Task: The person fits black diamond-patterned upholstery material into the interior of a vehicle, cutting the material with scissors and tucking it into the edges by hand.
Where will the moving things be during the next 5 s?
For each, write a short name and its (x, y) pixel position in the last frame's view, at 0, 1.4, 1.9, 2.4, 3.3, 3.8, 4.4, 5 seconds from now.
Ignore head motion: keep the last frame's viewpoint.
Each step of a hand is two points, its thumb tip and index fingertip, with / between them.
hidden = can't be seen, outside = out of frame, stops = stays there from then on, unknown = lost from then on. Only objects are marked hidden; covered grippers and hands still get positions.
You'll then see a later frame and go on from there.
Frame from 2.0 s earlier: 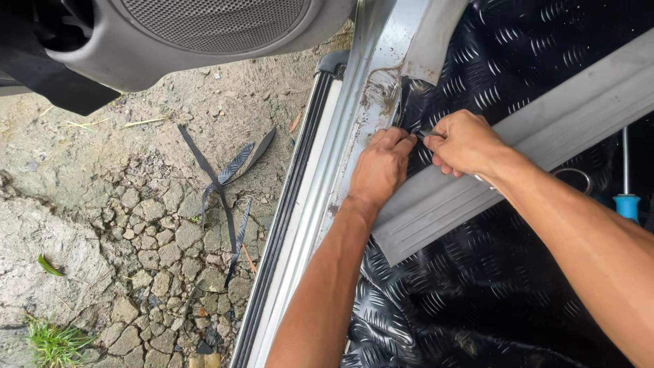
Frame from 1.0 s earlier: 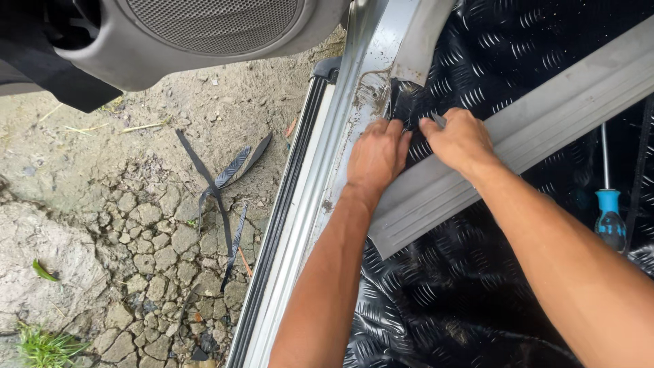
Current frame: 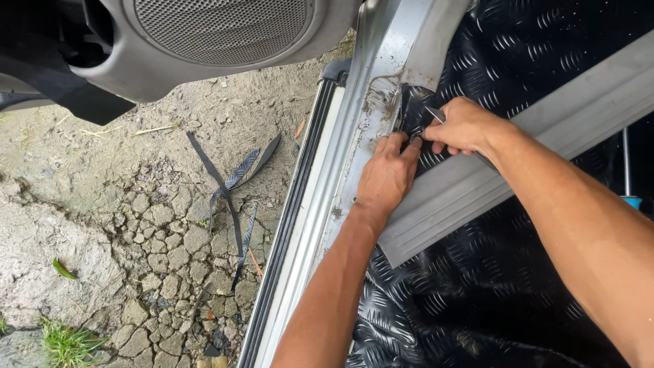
metal scissors: (478, 151) (482, 152) (490, 156) (482, 158) (439, 204) (428, 204) (489, 233) (552, 263)
black diamond-patterned upholstery sheet: (490, 276) (480, 274) (482, 280) (477, 280) (477, 293) (468, 297) (468, 298) (475, 293)
left hand: (415, 156)/(420, 139) (412, 136)/(407, 136) (416, 139)/(409, 137) (412, 133)/(410, 131) (414, 139)/(410, 128) (414, 138)/(409, 125) (416, 131)/(409, 124) (408, 134)/(410, 126)
right hand: (426, 134)/(432, 139) (421, 120)/(435, 120) (427, 128)/(438, 124) (426, 124)/(436, 125) (420, 142)/(416, 154) (418, 137)/(417, 151) (423, 132)/(429, 139) (497, 236)/(503, 231)

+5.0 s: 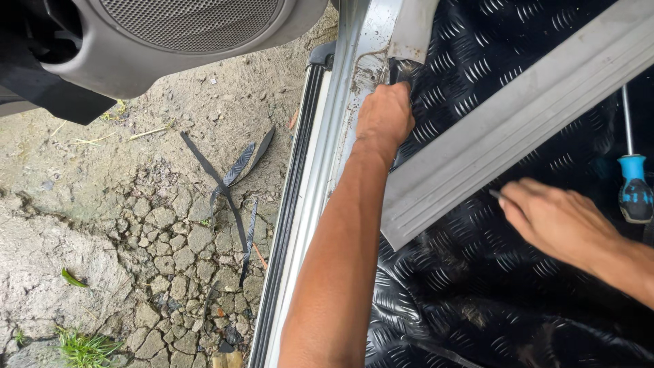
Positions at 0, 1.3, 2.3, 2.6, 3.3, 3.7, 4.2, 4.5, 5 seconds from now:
metal scissors: (552, 217) (513, 211) stops
black diamond-patterned upholstery sheet: (480, 266) (486, 262) (502, 256) (501, 253) (493, 252) (499, 245) (486, 234) (491, 228) (495, 230)
left hand: (401, 110)/(403, 102) (409, 99)/(394, 89) (410, 102)/(395, 91) (409, 95)/(395, 82) (412, 129)/(400, 87) (407, 132)/(399, 76) (400, 125)/(395, 71) (397, 125)/(395, 70) (389, 118)/(389, 64)
right hand: (499, 206)/(505, 200) (414, 97)/(462, 52) (416, 102)/(453, 43) (416, 102)/(452, 40) (413, 102)/(452, 37) (416, 111)/(451, 39) (414, 121)/(450, 34) (414, 122)/(450, 33) (413, 94)/(445, 28)

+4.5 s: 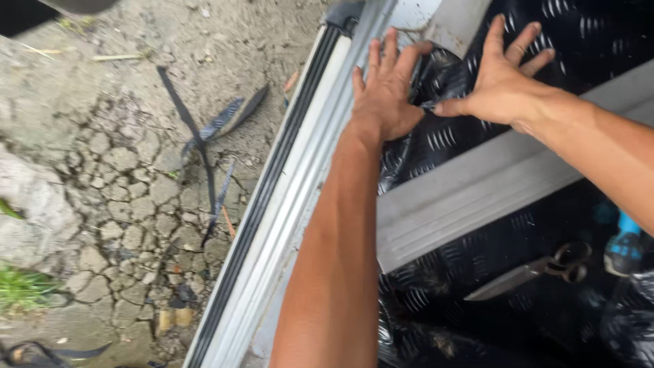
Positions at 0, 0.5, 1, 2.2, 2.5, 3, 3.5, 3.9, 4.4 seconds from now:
left hand: (416, 120)/(433, 53) (409, 109)/(428, 42) (418, 97)/(429, 44) (415, 95)/(424, 38) (411, 102)/(427, 50) (427, 97)/(430, 87) (419, 98)/(420, 87) (417, 102)/(424, 84) (436, 123)/(426, 124)
right hand: (435, 121)/(509, 24) (443, 88)/(505, 17) (440, 87)/(500, 14) (427, 79)/outside (430, 86)/outside (432, 80)/outside (439, 81)/outside (432, 78)/outside (438, 72)/outside

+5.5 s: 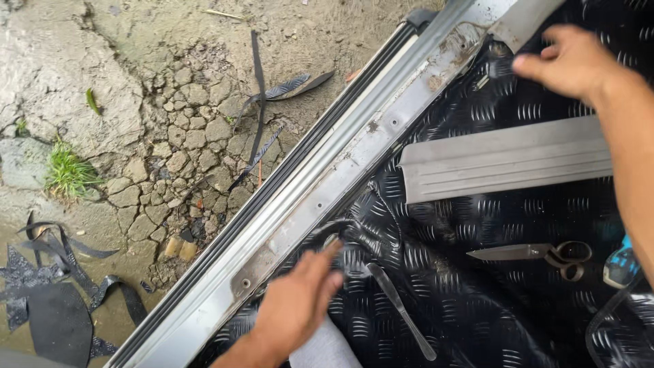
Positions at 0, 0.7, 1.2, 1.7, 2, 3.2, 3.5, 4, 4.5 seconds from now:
left hand: (342, 281)/(341, 245) (274, 348)/(245, 274) outside outside outside outside outside outside outside
right hand: (515, 69)/(551, 34) (292, 230)/(265, 185) (295, 312)/(295, 254) (394, 296)/(375, 263) (402, 280)/(387, 241) outside outside (346, 288)/(336, 260) (385, 274)/(393, 259)

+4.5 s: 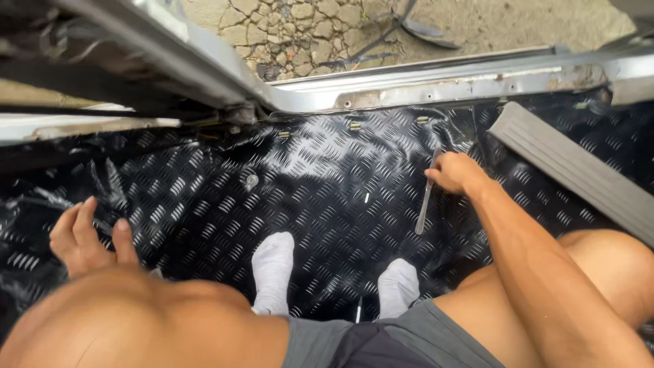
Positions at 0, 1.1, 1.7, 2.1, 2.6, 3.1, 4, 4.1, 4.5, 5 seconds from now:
metal scissors: hidden hidden hidden (310, 207) (246, 114) (239, 113) (234, 101) (238, 101) (258, 99) (263, 109)
black diamond-patterned upholstery sheet: (296, 204) (296, 204) (296, 204) (296, 204) (296, 204) (167, 222) (124, 207) (125, 202) (136, 193) (135, 198)
left hand: (110, 262)/(79, 249) (143, 328)/(126, 314) (177, 273)/(172, 252) (207, 238)/(200, 224) (198, 127)/(183, 113) (173, 104)/(155, 67) (166, 107)/(162, 97) (170, 107)/(167, 97) (179, 98)/(176, 92) (182, 95)/(181, 87)
right hand: (428, 173)/(434, 173) (515, 209)/(515, 214) (512, 132)/(508, 122) (281, 223)/(269, 214) (217, 103)/(226, 102) (210, 103)/(220, 101) (213, 98)/(219, 88) (219, 100)/(225, 84) (232, 106)/(236, 92) (242, 124)/(231, 97)

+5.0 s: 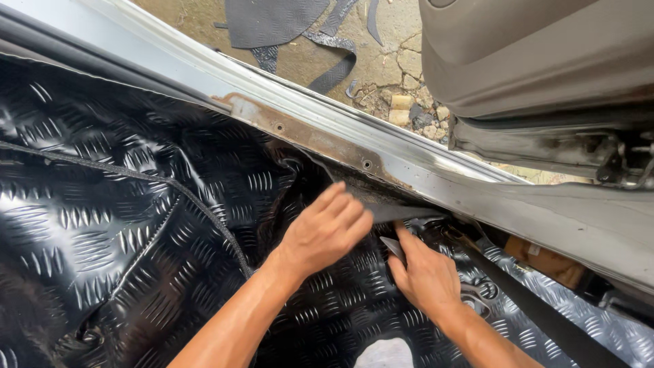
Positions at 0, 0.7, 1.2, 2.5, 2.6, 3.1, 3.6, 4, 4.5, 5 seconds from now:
metal scissors: (434, 274) (442, 286) (441, 280) (449, 277) (448, 281) (446, 266) (445, 245) (380, 209) (383, 220) (399, 174)
black diamond-patterned upholstery sheet: (235, 250) (243, 248) (243, 237) (227, 234) (223, 234) (240, 224) (229, 228) (85, 312) (112, 329) outside
left hand: (358, 225)/(363, 216) (365, 264)/(365, 216) (372, 269)/(376, 218) (378, 243)/(380, 230) (376, 240)/(376, 233) (381, 219)/(396, 181) (304, 137)/(293, 107) (292, 133)/(281, 122) (301, 181)/(287, 163) (309, 177)/(295, 156)
right hand: (392, 259)/(397, 221) (401, 267)/(410, 228) (403, 260)/(415, 225) (404, 263)/(409, 253) (401, 264)/(409, 257) (408, 253)/(411, 238) (401, 223)/(397, 187) (334, 201)/(314, 152) (335, 206)/(320, 164) (334, 172)/(353, 151)

